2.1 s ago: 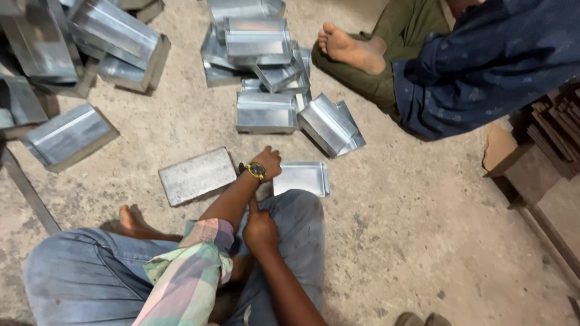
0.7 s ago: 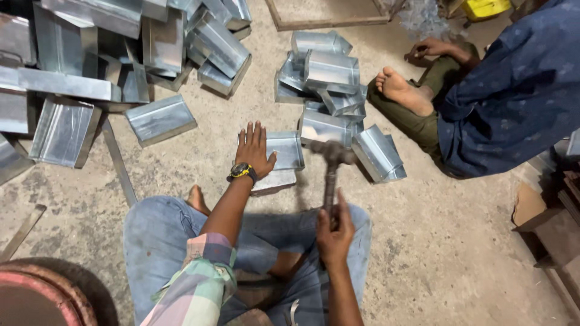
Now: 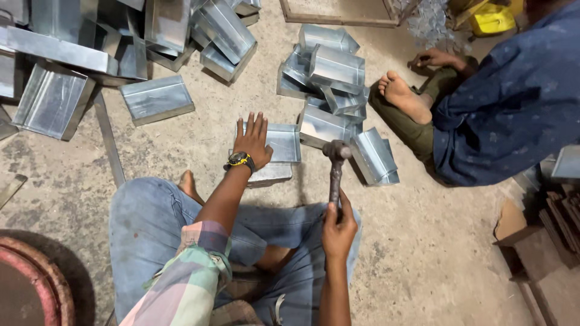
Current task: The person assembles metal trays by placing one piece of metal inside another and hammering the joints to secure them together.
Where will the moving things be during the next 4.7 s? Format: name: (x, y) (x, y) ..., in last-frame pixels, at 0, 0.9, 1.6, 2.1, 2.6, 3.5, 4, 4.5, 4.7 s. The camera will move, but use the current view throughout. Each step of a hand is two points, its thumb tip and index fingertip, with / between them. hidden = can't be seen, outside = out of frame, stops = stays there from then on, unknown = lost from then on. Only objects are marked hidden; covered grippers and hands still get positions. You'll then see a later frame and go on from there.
ball-peen hammer: (336, 175) (307, 162) (340, 163) (344, 168) (359, 180) (316, 163) (362, 166) (316, 170) (332, 168)
galvanized sheet metal tray: (268, 143) (265, 159) (278, 164) (272, 141) (269, 144) (267, 160) stops
left hand: (269, 147)/(264, 117) (267, 166)/(262, 132) (273, 177)/(292, 151) (279, 130)/(261, 110) (278, 150)/(268, 119) (271, 162)/(268, 137) (264, 161)/(266, 145) (265, 156)/(266, 146) (265, 156)/(265, 145)
right hand: (331, 205)/(338, 191) (305, 176)/(315, 166) (331, 189)/(337, 180) (334, 199)/(341, 186) (341, 208)/(343, 195) (311, 185)/(319, 172) (349, 194)/(356, 180) (317, 195)/(324, 182) (329, 200)/(333, 185)

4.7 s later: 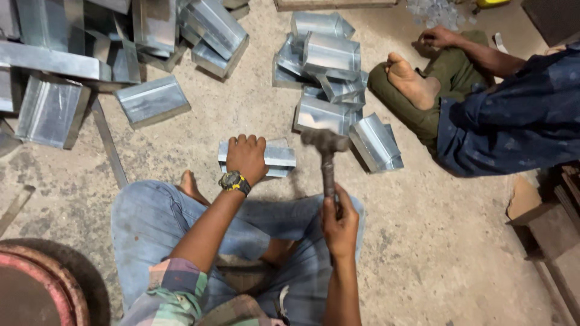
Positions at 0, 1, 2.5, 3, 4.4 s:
ball-peen hammer: (327, 166) (354, 177) (248, 166) (308, 142) (255, 163)
galvanized sheet metal tray: (258, 158) (257, 155) (266, 148) (273, 147) (273, 144)
left hand: (260, 155)/(260, 145) (233, 158)/(221, 135) (235, 162)/(229, 148) (238, 161)/(232, 147) (239, 158)/(233, 143)
right hand: (326, 199)/(329, 183) (336, 211)/(338, 193) (259, 196)/(265, 171) (286, 196)/(313, 162) (263, 196)/(264, 174)

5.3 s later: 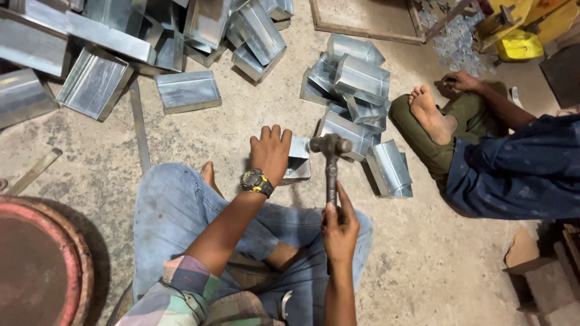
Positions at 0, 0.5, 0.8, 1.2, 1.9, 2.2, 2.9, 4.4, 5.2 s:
ball-peen hammer: (332, 174) (367, 181) (361, 171) (331, 181) (334, 193) (340, 193) (333, 175) (339, 195) (345, 195)
galvanized sheet metal tray: (285, 154) (276, 156) (275, 161) (275, 162) (273, 162) (280, 157) (280, 159) hidden hidden
galvanized sheet metal tray: (343, 132) (343, 132) (343, 132) (343, 132) (343, 132) (343, 132) (343, 132) (343, 132) (318, 143)
left hand: (282, 145)/(283, 139) (269, 154)/(272, 149) (273, 157)/(276, 151) (274, 156)/(276, 151) (250, 166)/(233, 147) (246, 155)/(245, 139) (281, 148)/(287, 144) (291, 141)/(286, 131) (302, 152)/(304, 149)
right hand: (326, 203)/(336, 184) (357, 212)/(372, 191) (344, 203)/(361, 184) (327, 210)/(338, 191) (329, 210)/(337, 198) (332, 210)/(342, 197) (334, 206)/(342, 181) (336, 216)/(344, 204) (340, 217)/(347, 204)

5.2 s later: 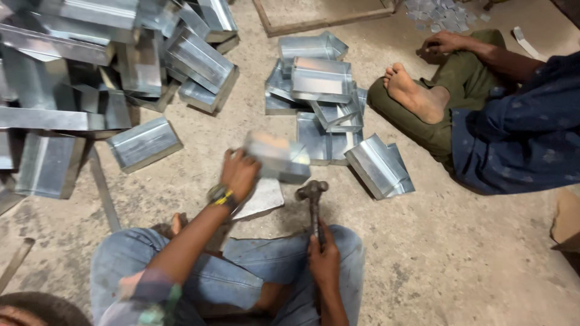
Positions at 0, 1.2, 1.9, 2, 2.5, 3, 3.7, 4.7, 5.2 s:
ball-peen hammer: (314, 208) (297, 202) (298, 194) (307, 198) (306, 204) (297, 201) (301, 194) (282, 202) (301, 203)
galvanized sheet metal tray: (277, 157) (256, 169) (256, 187) (264, 185) (256, 174) (258, 171) (261, 187) (250, 182) (270, 176)
left hand: (255, 173)/(257, 170) (250, 172)/(233, 152) (240, 181)/(236, 172) (234, 178)/(233, 170) (255, 186)/(237, 153) (257, 186)/(238, 152) (240, 175)/(242, 171) (240, 193)/(240, 175) (220, 199)/(211, 181)
right hand: (311, 235)/(319, 218) (294, 236)/(305, 216) (298, 223)/(306, 206) (305, 226)/(313, 210) (300, 245)/(314, 222) (296, 231)/(303, 211) (301, 225)/(308, 207) (287, 234)/(295, 215) (282, 249)/(300, 224)

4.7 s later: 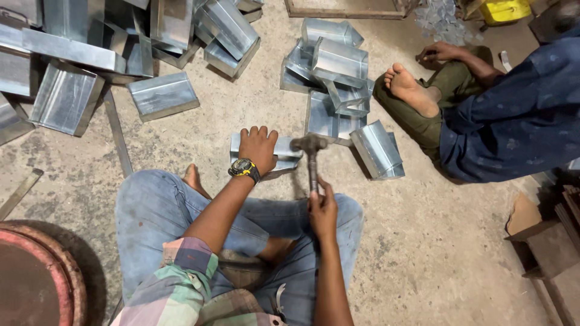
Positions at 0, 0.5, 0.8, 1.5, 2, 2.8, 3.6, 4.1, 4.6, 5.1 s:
ball-peen hammer: (312, 165) (347, 157) (292, 167) (354, 159) (313, 160) (389, 162) (313, 162) (307, 171) (281, 168) (342, 178)
galvanized sheet metal tray: (266, 151) (276, 150) (271, 157) (264, 153) (267, 149) (254, 153) (252, 150) (259, 158) (269, 154) (222, 8)
left hand: (270, 153)/(273, 137) (242, 161)/(236, 142) (249, 164)/(241, 146) (259, 138)/(259, 137) (261, 139)/(262, 135) (257, 151)/(258, 145) (258, 152)/(259, 143) (227, 167)/(218, 153) (244, 170)/(232, 159) (209, 57)/(209, 55)
right hand: (314, 193)/(321, 178) (325, 196)/(343, 176) (285, 198)/(294, 179) (336, 205)/(357, 180) (313, 199)/(321, 176) (352, 202)/(378, 182) (308, 199)/(318, 180) (303, 206)/(313, 184) (286, 204)/(296, 182) (333, 189)/(342, 178)

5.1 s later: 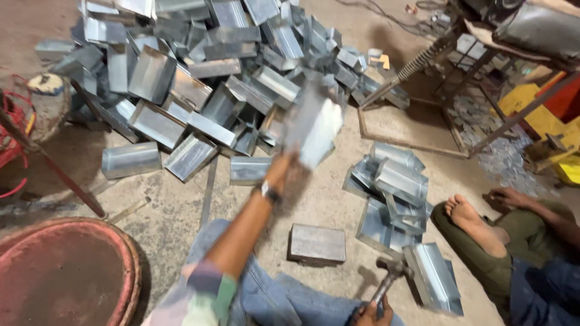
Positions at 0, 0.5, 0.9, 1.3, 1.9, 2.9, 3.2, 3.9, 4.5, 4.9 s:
ball-peen hammer: (384, 284) (375, 274) (376, 288) (377, 283) (370, 285) (388, 271) (375, 264) (353, 260) (366, 272) (403, 276)
galvanized sheet metal tray: (382, 226) (382, 226) (382, 226) (382, 226) (360, 239) (318, 237) (320, 234) (312, 251) (321, 243) (320, 236)
rectangular steel anvil block: (317, 245) (317, 245) (325, 243) (329, 242) (313, 246) stops
left hand: (296, 152)/(295, 151) (292, 187)/(279, 182) (303, 226)/(297, 226) (319, 222)/(311, 213) (354, 247)/(351, 247) (331, 235)/(326, 210) (329, 232)/(327, 208) (318, 255)/(321, 224) (322, 247)/(329, 224) (325, 241)/(332, 213)
right hand: (373, 293)/(383, 285) (362, 291)/(373, 284) (363, 301)/(374, 297) (359, 295)/(371, 290) (355, 301)/(366, 296) (368, 303)/(387, 291) (360, 289)/(374, 279) (346, 289)/(356, 278) (357, 296)/(368, 286) (375, 304)/(397, 294)

